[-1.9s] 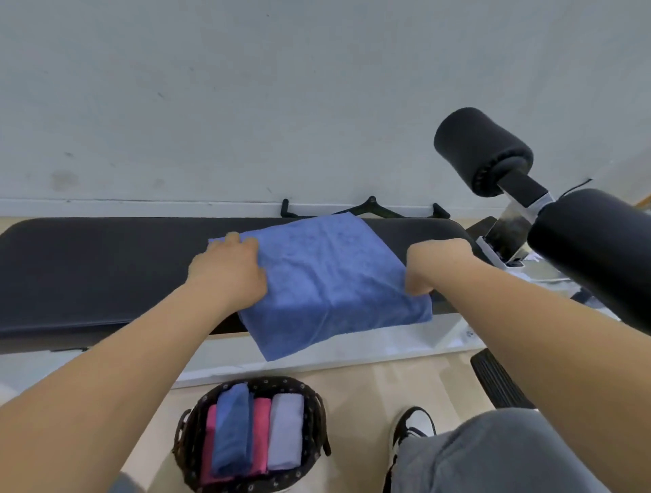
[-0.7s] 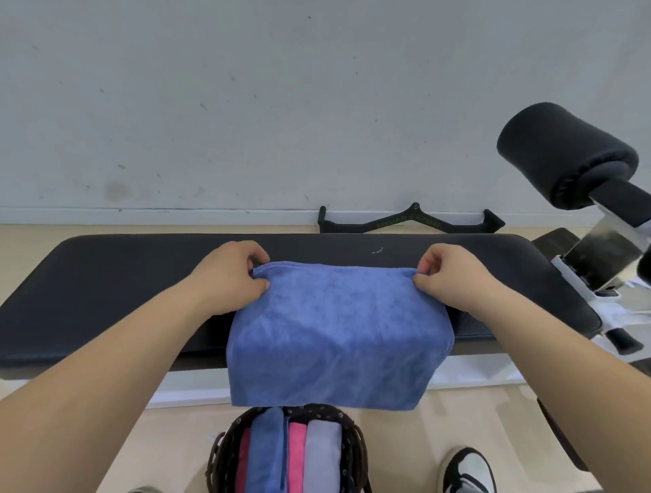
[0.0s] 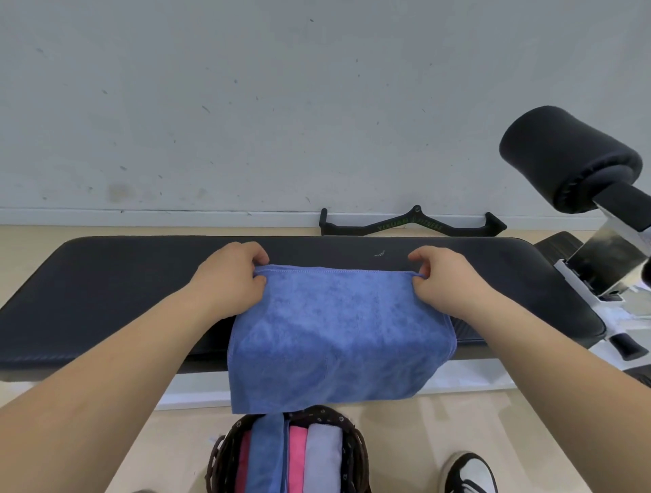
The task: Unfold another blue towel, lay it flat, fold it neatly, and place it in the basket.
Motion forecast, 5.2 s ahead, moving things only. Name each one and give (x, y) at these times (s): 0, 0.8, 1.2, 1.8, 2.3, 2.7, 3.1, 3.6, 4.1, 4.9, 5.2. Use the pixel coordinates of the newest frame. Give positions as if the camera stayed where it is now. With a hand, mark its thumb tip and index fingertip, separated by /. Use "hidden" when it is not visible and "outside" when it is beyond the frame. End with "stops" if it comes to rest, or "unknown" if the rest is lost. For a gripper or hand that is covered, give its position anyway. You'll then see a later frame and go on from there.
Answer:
blue towel: (339, 332) (339, 330) (336, 333) (335, 340) (338, 350) (323, 324) (331, 301) (320, 305) (326, 301) (320, 300) (321, 306)
left hand: (259, 276)/(265, 267) (258, 270)/(264, 269) (265, 267)/(267, 269) (256, 274)/(255, 274) (240, 277)/(239, 269) (225, 246)/(226, 254) (243, 225)/(241, 221) (251, 328)/(225, 306) (231, 383)/(255, 368) (218, 376)/(251, 361) (221, 360)/(224, 377)
right hand: (418, 277)/(408, 261) (430, 272)/(424, 276) (417, 276)/(421, 277) (437, 298)/(432, 300) (459, 278)/(459, 286) (424, 255)/(422, 259) (390, 234)/(389, 216) (354, 308)/(370, 301) (393, 378)/(384, 351) (413, 344)/(391, 341) (442, 342)/(432, 352)

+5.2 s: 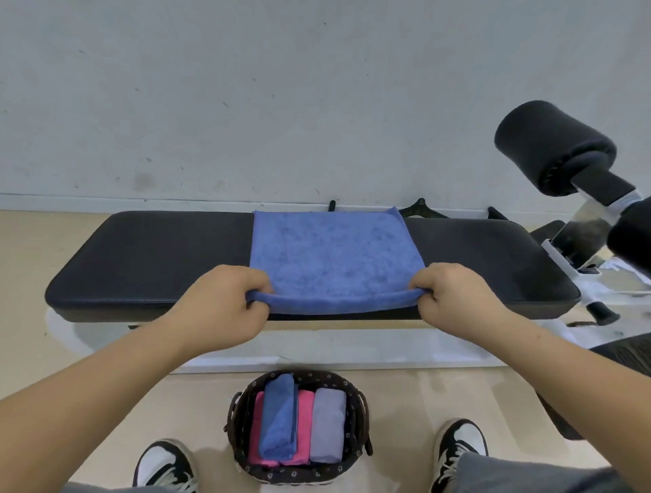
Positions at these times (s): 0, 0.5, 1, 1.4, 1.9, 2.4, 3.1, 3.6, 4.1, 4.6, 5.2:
blue towel: (334, 261) (349, 273) (346, 267) (346, 263) (320, 255) (350, 260) (370, 263) (375, 262) (357, 262) (380, 266) (378, 268)
left hand: (252, 299)/(255, 312) (257, 236)/(269, 245) (271, 226)/(265, 240) (290, 240)/(274, 236) (270, 223)/(266, 231) (342, 205)/(323, 163) (354, 235)/(349, 214) (365, 256)/(334, 251) (353, 246)/(340, 248) (382, 239)/(379, 222) (386, 251)/(357, 231)
right hand: (435, 297)/(426, 305) (437, 254)/(423, 261) (416, 234)/(419, 249) (413, 231)/(418, 228) (359, 273)/(367, 241) (398, 246)/(396, 259) (390, 247)/(402, 256) (393, 243)/(401, 217) (358, 285)/(361, 233) (376, 280)/(389, 263) (396, 246)/(398, 263)

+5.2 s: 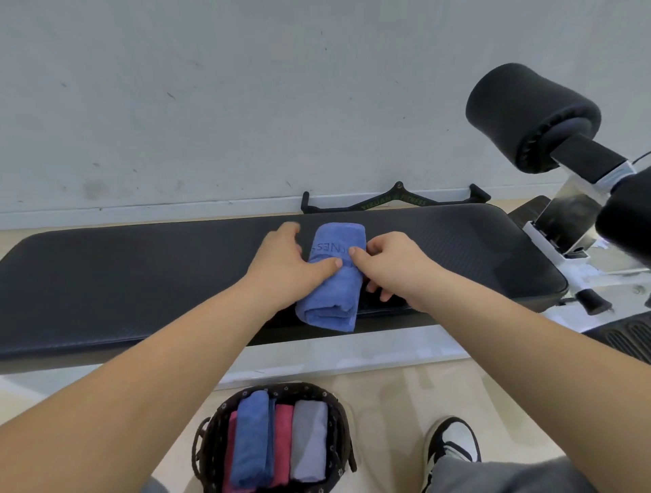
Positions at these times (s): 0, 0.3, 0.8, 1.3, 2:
blue towel: (334, 278) (311, 340) (277, 439) (293, 427) (292, 436)
left hand: (339, 259)/(307, 236) (332, 299)/(325, 304) (281, 403)/(291, 382) (262, 407)/(258, 400) (294, 467)/(296, 410)
right hand: (353, 250)/(357, 269) (334, 315)/(332, 331) (262, 471)/(265, 443) (294, 441)/(296, 432) (301, 441)/(304, 435)

